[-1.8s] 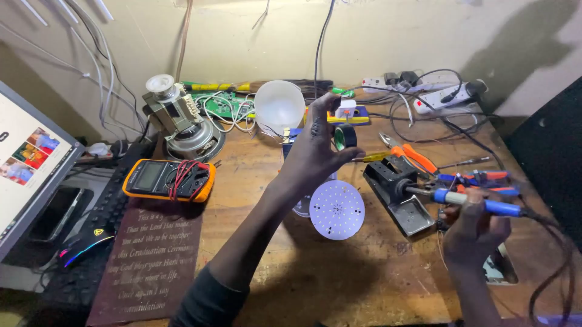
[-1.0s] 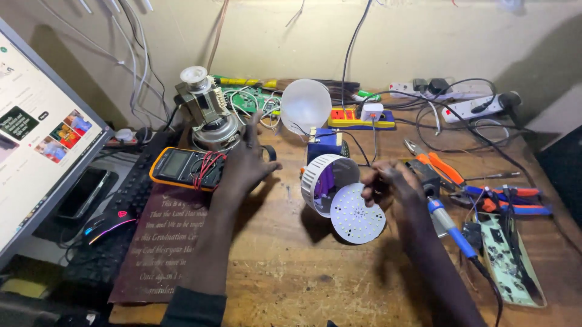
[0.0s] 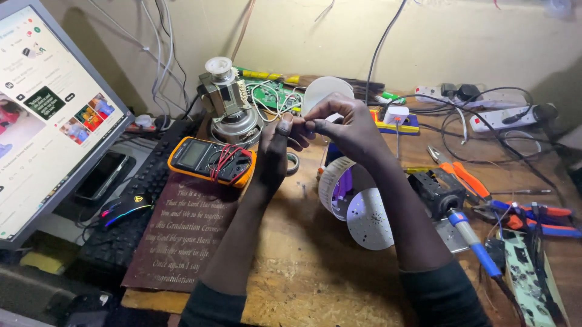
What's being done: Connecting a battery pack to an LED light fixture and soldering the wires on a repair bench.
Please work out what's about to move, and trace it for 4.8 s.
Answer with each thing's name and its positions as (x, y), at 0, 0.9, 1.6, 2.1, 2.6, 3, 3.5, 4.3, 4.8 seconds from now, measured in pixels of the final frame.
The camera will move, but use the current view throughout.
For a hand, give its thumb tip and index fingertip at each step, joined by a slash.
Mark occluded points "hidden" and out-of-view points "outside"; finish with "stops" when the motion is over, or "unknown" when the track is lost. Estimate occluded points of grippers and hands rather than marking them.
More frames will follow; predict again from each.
small piece of black tape: (311, 103) (335, 85) (348, 101) (345, 116) (323, 128) (322, 130) (321, 130) (327, 132) (328, 130)
thin black wire: (334, 132) (334, 132) (334, 132) (334, 132) (321, 116) (325, 113) hidden hidden hidden
left hand: (287, 115)/(306, 121) (325, 125)/(321, 124) (324, 127)/(330, 122) (317, 129)/(325, 121) (314, 122)/(318, 122) (316, 129)/(315, 122) (320, 133)/(317, 121) (327, 138)/(321, 122) (325, 138)/(319, 119)
right hand: (307, 123)/(307, 113) (328, 118)/(337, 78) (354, 103)/(353, 94) (347, 113)/(345, 105) (329, 131)/(326, 124) (326, 133)/(321, 125) (322, 133)/(330, 100) (331, 136)/(338, 109) (332, 131)/(341, 109)

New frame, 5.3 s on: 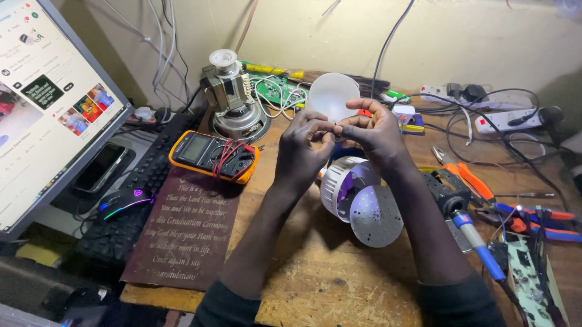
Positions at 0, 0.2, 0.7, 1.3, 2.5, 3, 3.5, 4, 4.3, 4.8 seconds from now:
thin black wire: hidden hidden hidden (336, 116) (336, 113) (348, 110) (349, 105) (343, 109) (343, 110) (341, 119)
left hand: (327, 136)/(333, 132) (324, 134)/(330, 130) (325, 136)/(329, 132) (323, 127)/(326, 125) (320, 133)/(322, 130) (328, 134)/(336, 125) (331, 131)/(331, 129) (326, 137)/(321, 136) (327, 135)/(327, 131) (321, 130)/(312, 105)
right hand: (336, 130)/(347, 106) (333, 133)/(344, 106) (332, 134)/(333, 106) (332, 124)/(366, 111) (331, 129)/(326, 133) (338, 123)/(337, 131) (334, 123)/(336, 131) (332, 130)/(331, 133) (340, 115)/(344, 129) (339, 115)/(338, 111)

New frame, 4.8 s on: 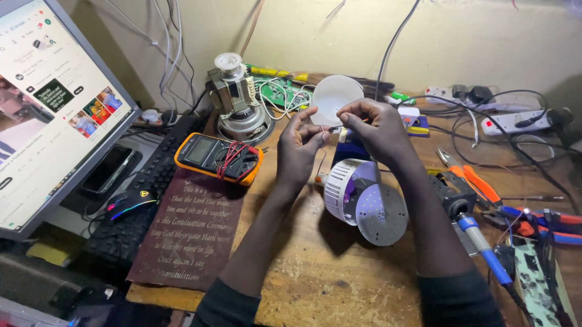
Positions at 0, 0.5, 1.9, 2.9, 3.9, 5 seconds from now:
thin reddish bulb lead wire: (324, 156) (327, 155) (330, 157) (329, 160) (336, 160) (336, 155)
left hand: (325, 133)/(316, 108) (330, 133)/(311, 106) (333, 138)/(335, 128) (325, 130)/(325, 141) (326, 130)/(322, 130) (333, 130)/(328, 133)
right hand: (343, 117)/(341, 114) (340, 129)/(336, 125) (339, 136)/(334, 137) (331, 140)/(330, 138) (338, 143)/(336, 142) (339, 136)/(339, 133)

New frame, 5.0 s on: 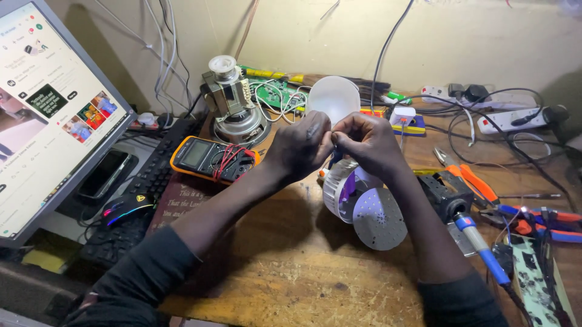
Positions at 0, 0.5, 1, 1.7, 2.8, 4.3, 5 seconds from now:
white bulb housing with purple batteries: (349, 189) (349, 189) (349, 189) (349, 189) (349, 189) (353, 187) (339, 181)
round white LED board: (379, 219) (379, 219) (379, 219) (379, 219) (379, 219) (356, 224) (361, 227)
left hand: (328, 131)/(323, 134) (324, 133)/(322, 130) (333, 139)/(333, 143) (333, 130)/(328, 132) (333, 135)/(332, 138) (333, 166)/(323, 139) (311, 154)/(309, 143)
right hand: (334, 136)/(334, 134) (337, 136)/(336, 134) (337, 138)/(336, 134) (340, 138)/(338, 137) (340, 138)/(338, 133) (355, 172)/(364, 160) (362, 171)/(364, 160)

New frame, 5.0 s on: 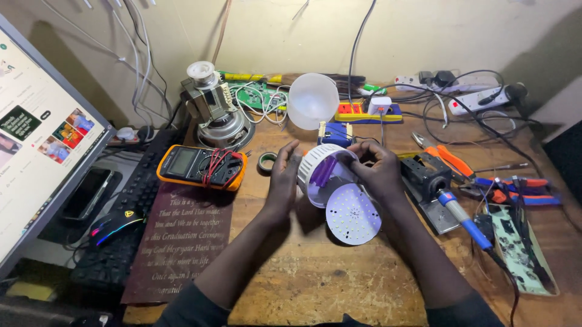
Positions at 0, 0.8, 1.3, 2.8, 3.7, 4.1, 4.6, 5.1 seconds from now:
blue-handled soldering iron: (462, 218) (462, 218) (488, 202) (387, 185) (359, 177) (354, 173) (349, 171) (351, 167)
white bulb housing with purple batteries: (326, 173) (327, 169) (327, 169) (321, 168) (310, 167) stops
round white LED board: (353, 214) (353, 208) (350, 210) (332, 208) stops
left hand: (297, 150)/(294, 140) (312, 165)/(310, 151) (313, 161)/(305, 153) (312, 158)/(318, 155) (293, 161)/(296, 161) (296, 162)/(297, 157) stops
right hand: (347, 161)/(348, 151) (414, 214)/(408, 213) (486, 201)/(478, 187) (364, 178)/(372, 170) (340, 173)/(347, 163) (337, 167)/(343, 160) (335, 164)/(340, 159) (334, 162)/(342, 156)

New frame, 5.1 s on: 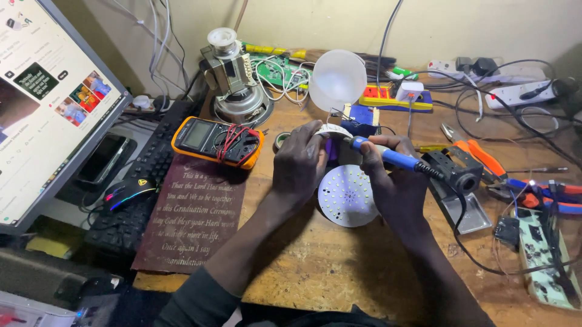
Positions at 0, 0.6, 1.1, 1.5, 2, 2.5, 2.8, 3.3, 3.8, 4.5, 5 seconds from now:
blue-handled soldering iron: (384, 153) (382, 156) (402, 163) (446, 163) (405, 159) (400, 162) (397, 177) (394, 173) (415, 154) (394, 151) (391, 150)
white bulb housing with purple batteries: (334, 150) (333, 150) (336, 151) (333, 152) (334, 156) (328, 152) (329, 153) (319, 146) (331, 155) stops
round white LED board: (348, 195) (348, 195) (348, 195) (348, 195) (348, 202) (335, 194) (341, 199) (333, 190) (343, 201) (338, 209) (338, 209)
left hand: (321, 143)/(322, 136) (321, 143)/(321, 138) (318, 149)/(318, 148) (318, 166)/(316, 124) (308, 163)/(308, 131) (302, 142)/(294, 131) (304, 142)/(296, 129) (292, 133)/(285, 128) (307, 142)/(297, 134) (308, 148)/(311, 152) (304, 154)/(308, 155)
right hand: (363, 146)/(370, 141) (361, 149)/(367, 145) (381, 151)/(387, 150) (437, 153)/(442, 130) (375, 159)/(389, 148) (370, 171)/(392, 150) (374, 191)/(388, 164) (359, 185)/(385, 161) (367, 172)/(410, 135) (364, 163)/(388, 138) (363, 159)/(384, 137)

